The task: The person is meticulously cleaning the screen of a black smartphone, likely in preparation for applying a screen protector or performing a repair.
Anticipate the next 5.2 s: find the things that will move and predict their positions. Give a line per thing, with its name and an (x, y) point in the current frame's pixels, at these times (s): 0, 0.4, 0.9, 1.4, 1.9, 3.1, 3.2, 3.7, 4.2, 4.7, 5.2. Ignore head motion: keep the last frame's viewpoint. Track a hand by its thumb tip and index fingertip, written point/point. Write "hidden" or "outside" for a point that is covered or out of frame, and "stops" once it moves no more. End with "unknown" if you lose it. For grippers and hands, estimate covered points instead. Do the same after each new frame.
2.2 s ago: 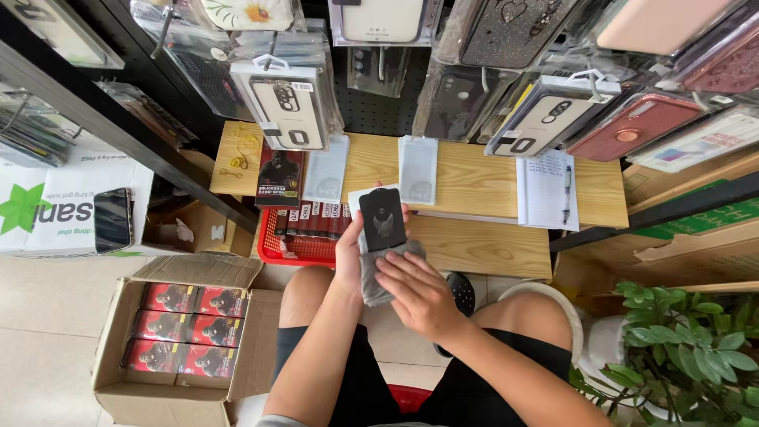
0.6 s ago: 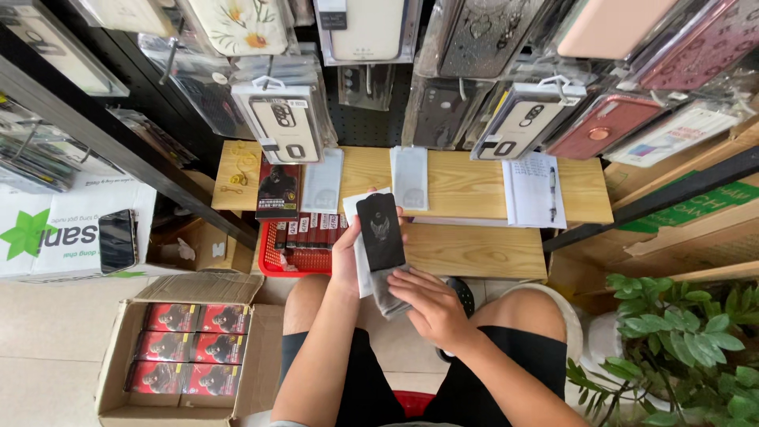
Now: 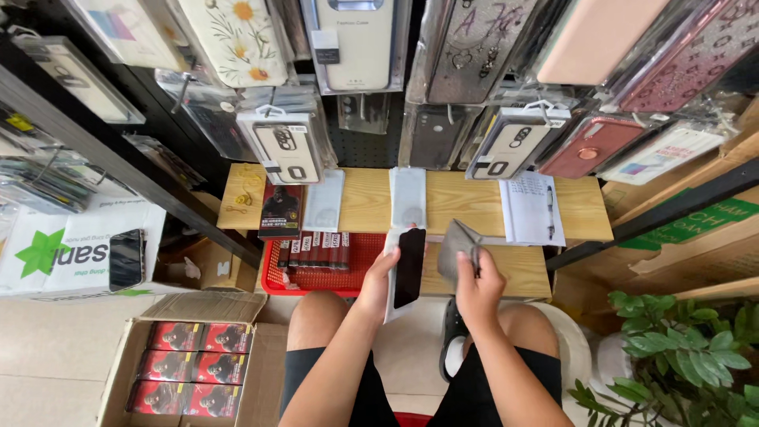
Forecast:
black glass screen protector: (409, 267) (409, 270) (374, 247) (411, 276) (389, 250) (418, 286) (416, 287) (358, 248) (390, 261) (405, 275) (370, 249)
white paper sleeve: (391, 273) (395, 284) (351, 247) (403, 283) (371, 258) (411, 291) (408, 289) (340, 257) (370, 269) (393, 281) (351, 257)
gray cleaning cloth: (458, 250) (411, 257) (383, 302) (433, 245) (395, 278) (420, 244) (418, 244) (399, 307) (448, 261) (415, 257) (417, 290)
left hand: (400, 243)/(413, 230) (400, 243)/(413, 230) (352, 232)/(362, 211) (414, 252)/(417, 230) (371, 239)/(379, 216) (421, 256)/(427, 249) (417, 253)/(424, 250) (330, 230)/(346, 205) (368, 237)/(391, 217) (395, 239)/(411, 236) (346, 228)/(361, 204)
right hand: (464, 254)/(466, 250) (413, 271)/(405, 263) (390, 314)/(376, 307) (436, 251)/(437, 249) (401, 293)/(389, 281) (427, 252)/(425, 243) (427, 254)/(423, 243) (402, 304)/(394, 297) (463, 256)/(462, 246) (404, 274)/(398, 266) (434, 276)/(428, 271)

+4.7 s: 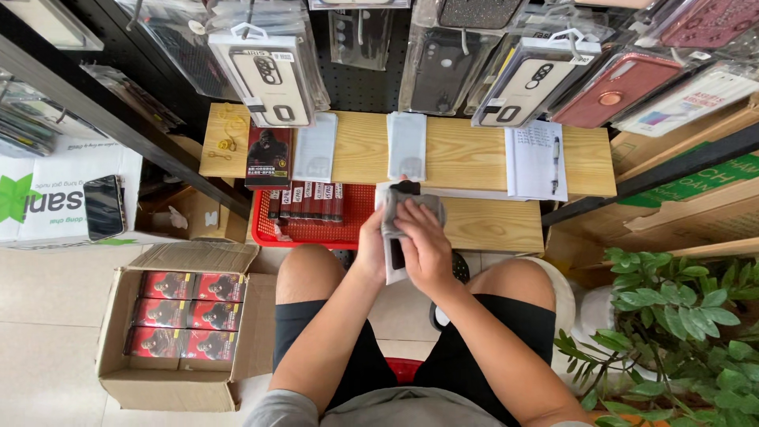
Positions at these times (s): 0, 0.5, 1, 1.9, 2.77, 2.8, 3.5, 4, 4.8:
black glass screen protector: (400, 231) (363, 203) (380, 213) (424, 210) (361, 212) (362, 213) (388, 224) (389, 219) (394, 230)
white paper sleeve: (388, 237) (343, 212) (359, 221) (359, 202) (339, 218) (339, 219) (374, 230) (371, 226) (386, 236)
gray cleaning cloth: (412, 212) (412, 247) (457, 225) (435, 279) (448, 238) (449, 241) (399, 209) (447, 211) (408, 218)
left hand: (391, 192)/(408, 190) (338, 180)/(355, 154) (357, 188)/(380, 165) (348, 179)/(358, 164) (325, 180)/(359, 155) (326, 180)/(360, 155) (368, 189)/(395, 170) (365, 183)/(391, 166) (381, 199)/(407, 182)
right hand: (400, 231)/(394, 221) (429, 233)/(423, 227) (478, 206)/(471, 203) (435, 242)/(411, 221) (450, 222)/(453, 214) (451, 224)/(456, 217) (404, 215)/(397, 200) (460, 194)/(469, 184) (414, 208)/(428, 191)

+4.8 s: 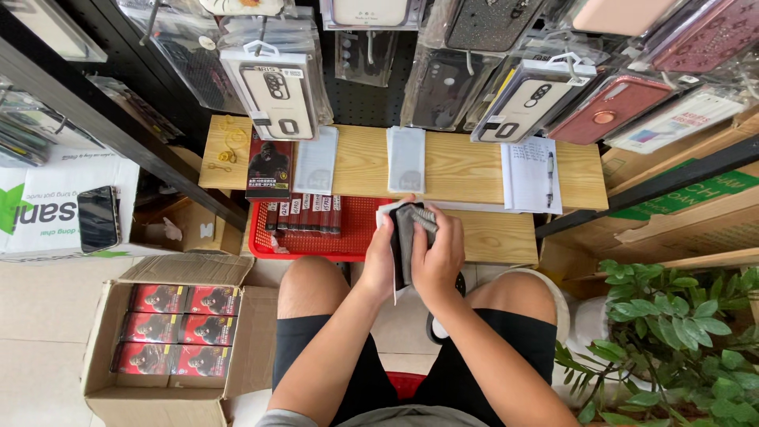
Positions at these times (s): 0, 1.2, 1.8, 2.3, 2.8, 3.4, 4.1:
black glass screen protector: (398, 243) (400, 251) (405, 223) (403, 255) (386, 231) (413, 253) (377, 231)
white paper sleeve: (390, 249) (387, 257) (387, 250) (391, 258) (371, 241) (400, 259) (354, 239)
gray cleaning cloth: (413, 231) (403, 235) (400, 248) (412, 213) (406, 250) (433, 218) (405, 280)
left hand: (386, 212)/(410, 196) (393, 212)/(411, 207) (392, 214)/(408, 202) (399, 219)/(411, 214) (372, 207)/(396, 196) (412, 222)/(424, 216) (352, 202)/(390, 192)
right hand: (419, 221)/(432, 205) (410, 230)/(410, 219) (410, 235)/(407, 226) (421, 206)/(422, 197) (417, 244)/(414, 236) (442, 208)/(442, 202) (413, 275)/(411, 267)

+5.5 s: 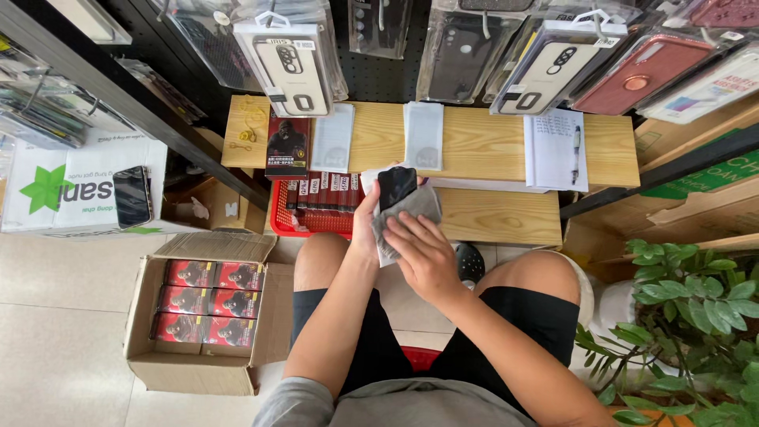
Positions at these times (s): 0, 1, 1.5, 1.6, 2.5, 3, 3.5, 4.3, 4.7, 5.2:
black glass screen protector: (400, 197) (392, 202) (393, 202) (393, 203) (393, 200) (392, 202) (400, 207) (444, 261) (482, 211) (479, 194)
white paper sleeve: (376, 216) (368, 209) (368, 209) (368, 209) (370, 209) (369, 210) (375, 213) (413, 274) (425, 252) (416, 232)
gray cleaning cloth: (406, 223) (471, 160) (470, 158) (471, 159) (471, 158) stops
left hand: (379, 176)/(416, 176) (363, 164)/(415, 164) (366, 163)/(416, 166) (364, 164)/(414, 167) (366, 168)/(410, 165) (365, 170)/(407, 166) (376, 167)/(421, 174) (431, 212)/(470, 224) (443, 208)/(450, 214) (416, 204)/(422, 209)
right hand: (393, 245)/(381, 232) (479, 160)/(495, 135) (477, 155)/(473, 175) (476, 158)/(476, 182) (467, 159)/(473, 179) (463, 161)/(465, 170) (460, 164)/(452, 166) (480, 255)/(425, 208) (532, 202)/(487, 160) (498, 170)/(503, 152)

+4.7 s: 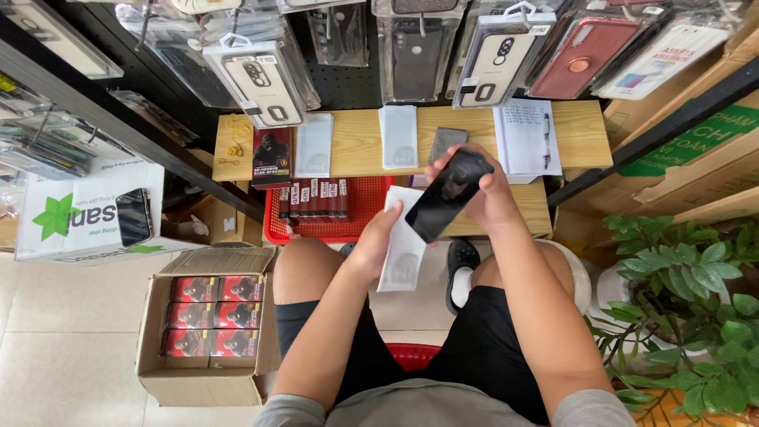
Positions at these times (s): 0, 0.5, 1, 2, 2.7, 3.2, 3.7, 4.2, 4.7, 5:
black glass screen protector: (448, 196) (449, 183) (485, 194) (431, 193) (430, 183) (440, 184) (449, 180) (436, 185) (431, 179) (437, 173)
white paper sleeve: (402, 241) (395, 225) (398, 226) (395, 211) (405, 216) (399, 211) (409, 227) (411, 238) (412, 238) (418, 233)
left hand: (413, 197)/(424, 204) (392, 198)/(399, 202) (392, 204)/(395, 200) (397, 189)/(396, 187) (412, 204)/(406, 188) (402, 194)/(403, 191) (421, 215)/(421, 209) (432, 222)/(428, 220) (426, 214)/(428, 209) (422, 209)/(423, 213)
right hand: (488, 181)/(450, 149) (462, 158)/(468, 142) (524, 144)/(468, 130) (431, 163)/(412, 158) (435, 156)/(417, 147) (454, 154)/(425, 147) (473, 152)/(430, 147) (463, 154)/(419, 150) (462, 148)/(426, 138) (471, 143)/(436, 133)

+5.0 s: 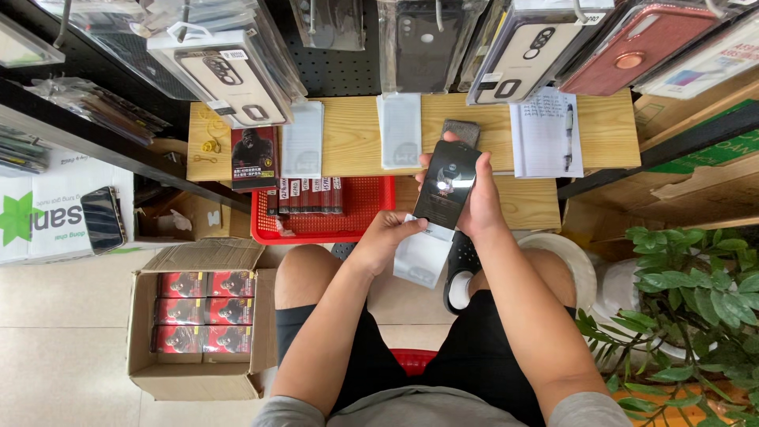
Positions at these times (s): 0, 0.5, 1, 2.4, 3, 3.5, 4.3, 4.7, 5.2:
black glass screen protector: (446, 185) (426, 194) (402, 194) hidden hidden hidden hidden hidden hidden
white paper sleeve: (422, 251) (421, 256) (402, 239) (399, 234) (396, 233) (395, 236) (395, 246) (380, 204) (402, 193)
left hand: (427, 224)/(429, 228) (426, 220)/(427, 219) (413, 203)/(411, 207) (408, 212)/(404, 204) (405, 212)/(403, 199) (408, 215)/(404, 199) (410, 225)/(408, 209) (355, 185)/(348, 182) (396, 199)/(368, 191)
right hand: (489, 154)/(446, 136) (448, 175)/(417, 154) (417, 190)/(404, 178) (416, 206)/(412, 200) (415, 208)/(410, 207) (412, 212)/(408, 212) (416, 223)/(412, 223) (401, 232)/(402, 227) (401, 196)/(427, 192)

